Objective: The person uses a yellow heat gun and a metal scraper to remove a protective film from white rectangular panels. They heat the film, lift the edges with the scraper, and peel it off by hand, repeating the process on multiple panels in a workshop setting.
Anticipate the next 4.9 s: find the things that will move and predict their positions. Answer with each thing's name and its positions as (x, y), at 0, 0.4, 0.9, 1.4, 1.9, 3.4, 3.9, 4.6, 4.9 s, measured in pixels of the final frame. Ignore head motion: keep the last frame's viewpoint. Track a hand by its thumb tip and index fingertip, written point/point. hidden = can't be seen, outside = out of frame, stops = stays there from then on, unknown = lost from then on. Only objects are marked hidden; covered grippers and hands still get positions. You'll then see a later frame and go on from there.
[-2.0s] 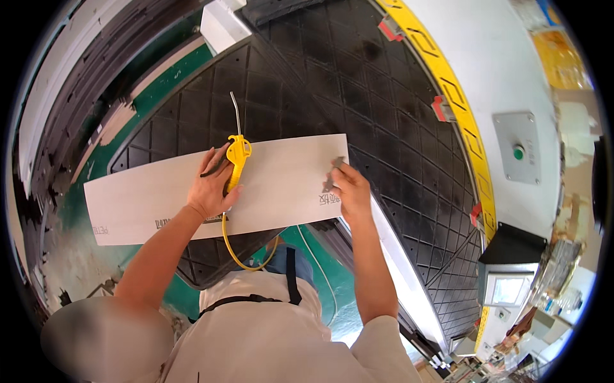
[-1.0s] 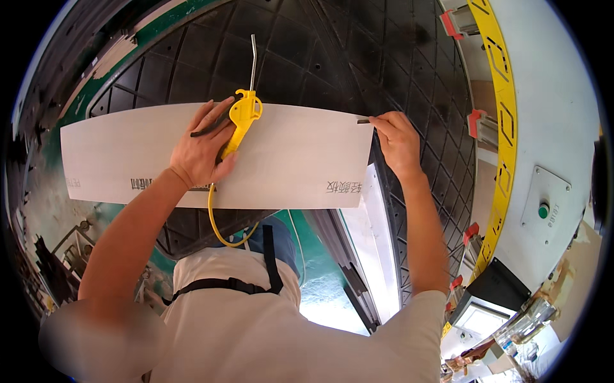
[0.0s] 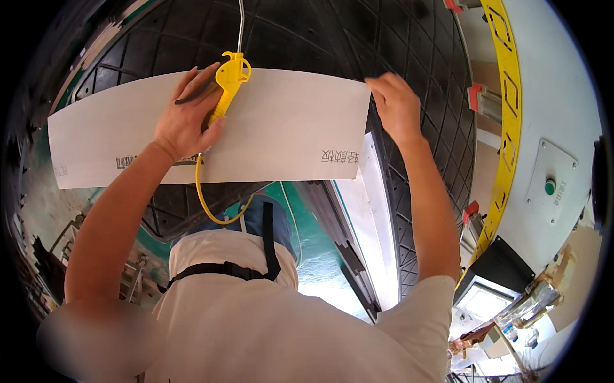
white rectangular panel: (213, 126) (214, 126) (216, 126) (216, 126) (213, 124) (246, 124) (245, 124) (215, 119) (196, 126)
yellow air gun with hose: (231, 78) (231, 76) (229, 77) (229, 80) (228, 78) (211, 84) (213, 83) (229, 80) (234, 76)
small metal scraper blade: (368, 82) (347, 205) (346, 218) (273, 72) (308, 68) (374, 79) (393, 70) (375, 78) (377, 81)
left hand: (220, 116)/(222, 91) (220, 118)/(222, 92) (217, 117)/(219, 89) (219, 119)/(222, 91) (220, 119)/(220, 92) (215, 124)/(209, 92) (215, 124)/(210, 93) (221, 126)/(223, 93) (224, 129)/(227, 89)
right hand: (376, 96)/(371, 90) (362, 207)/(354, 200) (356, 215)/(348, 208) (289, 88)/(292, 86) (324, 85)/(326, 84) (383, 88)/(383, 86) (400, 78)/(401, 76) (376, 88)/(378, 84) (312, 80)/(313, 80)

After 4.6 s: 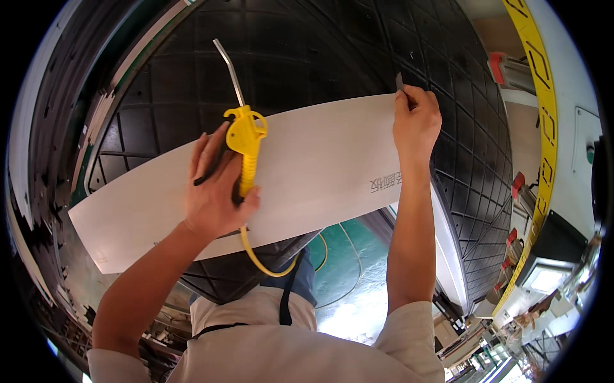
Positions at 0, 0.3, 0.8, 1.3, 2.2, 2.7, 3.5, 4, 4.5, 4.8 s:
white rectangular panel: (245, 182) (227, 195) (229, 191) (224, 193) (240, 194) (232, 204) (229, 206) (229, 200) (232, 197) (225, 200)
yellow air gun with hose: (246, 135) (250, 130) (83, 251) (81, 239) (81, 245) (84, 246) (84, 246) (82, 238) stops
small metal scraper blade: (399, 83) (401, 85) (405, 89) (407, 88) (412, 87) (371, 99) (391, 98) (402, 97) (370, 94) (348, 93)
left hand: (254, 186)/(244, 151) (258, 190)/(247, 147) (93, 238)/(100, 233) (97, 244)/(102, 245) (94, 244)/(98, 248) (95, 246)/(101, 248) (95, 247)/(101, 249) (96, 244)/(101, 241) (94, 244)/(100, 242) (95, 244)/(99, 246)
right hand: (403, 95)/(404, 90) (336, 108)/(336, 107) (406, 104)/(410, 95) (327, 111)/(327, 110) (411, 97)/(416, 93) (366, 106)/(370, 101) (278, 127)/(281, 121) (392, 103)/(401, 101) (169, 165)/(167, 163) (378, 102)/(385, 100)

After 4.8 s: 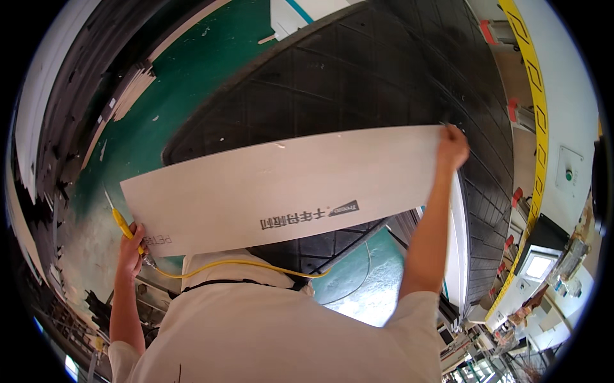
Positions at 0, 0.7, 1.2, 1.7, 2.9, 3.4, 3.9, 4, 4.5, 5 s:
white rectangular panel: (297, 188) (321, 178) (314, 184) (294, 184) (248, 186) (240, 188) (225, 194) (230, 199) (228, 220) (226, 215)
yellow air gun with hose: (121, 220) (133, 198) (140, 195) (154, 208) (146, 193) (174, 245) (175, 261) (179, 263) (190, 254) (188, 254)
small metal scraper blade: (423, 116) (390, 110) hidden hidden (133, 188) (144, 169) hidden hidden hidden (144, 161)
left hand: (140, 226)/(143, 228) (156, 206)/(157, 195) (156, 202)/(167, 199) (171, 217)/(181, 215) (180, 232)/(191, 238) (188, 248)/(202, 244) (185, 252)/(197, 237) (193, 254)/(197, 234) (210, 261)/(202, 229) (210, 263)/(201, 230)
right hand: (436, 124)/(439, 123) (388, 119)/(391, 117) (199, 159)/(194, 155) (264, 139)/(268, 138) (138, 192)/(139, 191) (153, 173)/(146, 168) (149, 190)/(147, 188) (154, 193)/(152, 193) (188, 249)/(183, 249) (155, 168)/(157, 164)

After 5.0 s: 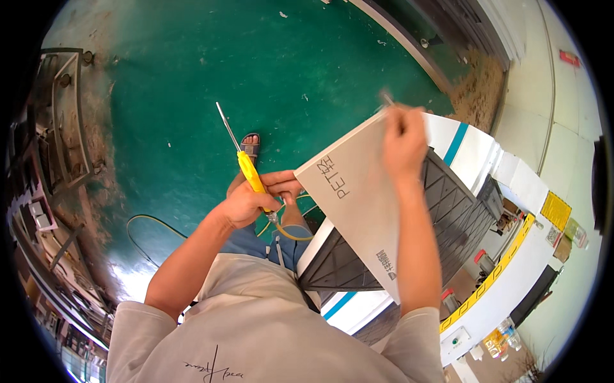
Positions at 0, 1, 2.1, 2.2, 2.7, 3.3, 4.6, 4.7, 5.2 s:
white rectangular panel: (393, 225) (378, 244) (367, 230) (368, 230) (370, 230) (376, 235) (383, 239) (392, 230) (410, 224)
yellow air gun with hose: (248, 168) (260, 183) (263, 189) (263, 189) (267, 186) (265, 184) (293, 197) (296, 178) (325, 177)
small metal scraper blade: (388, 100) hidden (275, 171) (280, 176) hidden hidden hidden hidden (367, 221)
left hand: (275, 210)/(300, 176) (299, 204)/(307, 167) (306, 203)/(310, 168) (306, 204)/(309, 168) (309, 204)/(315, 170) (305, 202)/(312, 170) (323, 172)/(319, 170) (333, 149)/(326, 150) (379, 163)/(356, 151)
right hand: (387, 119)/(388, 119) (311, 173)/(300, 169) (307, 172)/(293, 169) (310, 175)/(296, 171) (315, 174)/(295, 173) (308, 157)/(294, 158) (383, 278)/(374, 276) (380, 263)/(371, 262) (381, 218)/(377, 219)

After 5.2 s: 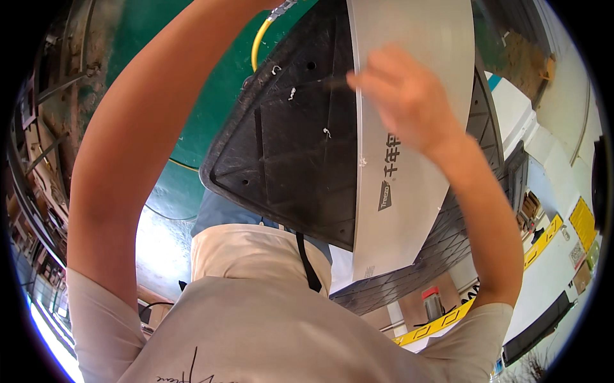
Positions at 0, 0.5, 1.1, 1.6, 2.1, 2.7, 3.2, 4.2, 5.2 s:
white rectangular panel: (420, 129) (419, 114) (426, 128) hidden hidden (404, 164) (393, 130) (385, 100) (385, 100)
yellow air gun with hose: (285, 5) hidden hidden hidden hidden hidden outside (142, 36) (346, 307)
small metal scraper blade: (341, 81) (348, 187) (349, 256) (351, 226) (358, 276) (348, 202) (359, 281) (355, 265) (359, 376)
right hand: (369, 87)/(360, 79) (385, 169)/(368, 156) (362, 263)/(355, 254) (369, 234)/(363, 227) (365, 283)/(362, 277) (365, 212)/(360, 203) (363, 289)/(364, 286) (351, 260)/(347, 256) (362, 373)/(361, 372)

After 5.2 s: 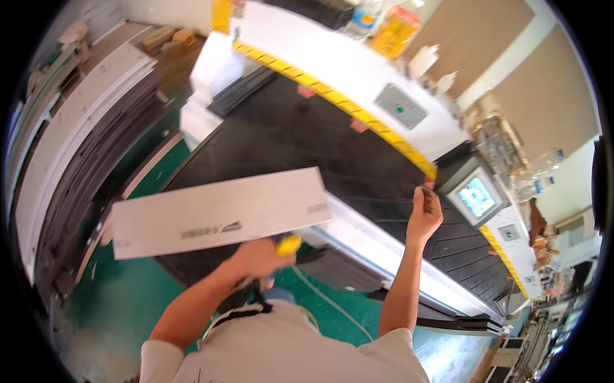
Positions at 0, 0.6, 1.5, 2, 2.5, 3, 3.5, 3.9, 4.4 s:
white rectangular panel: (221, 213) (221, 213) (224, 216) (222, 235) (226, 242) (225, 237) (225, 237) (224, 242) (231, 248)
yellow air gun with hose: (287, 246) (202, 240) (348, 268) (224, 289) (303, 285) (302, 256) (185, 225) (203, 213) (202, 212)
small metal scraper blade: (424, 189) hidden hidden hidden hidden hidden hidden hidden (305, 180)
left hand: (287, 259)/(266, 266) (219, 241)/(217, 249) (149, 254)/(159, 236) (121, 220)/(120, 217) (168, 241)/(163, 223) (259, 292)/(274, 273) (217, 235)/(212, 224) (223, 233)/(208, 216) (220, 230)/(209, 218)
right hand: (416, 188)/(418, 188) (359, 141)/(367, 120) (329, 281)/(329, 289) (227, 306)/(228, 305) (298, 301)/(299, 300) (284, 271)/(288, 265) (434, 119)/(446, 105) (388, 143)/(387, 139) (313, 177)/(309, 176)

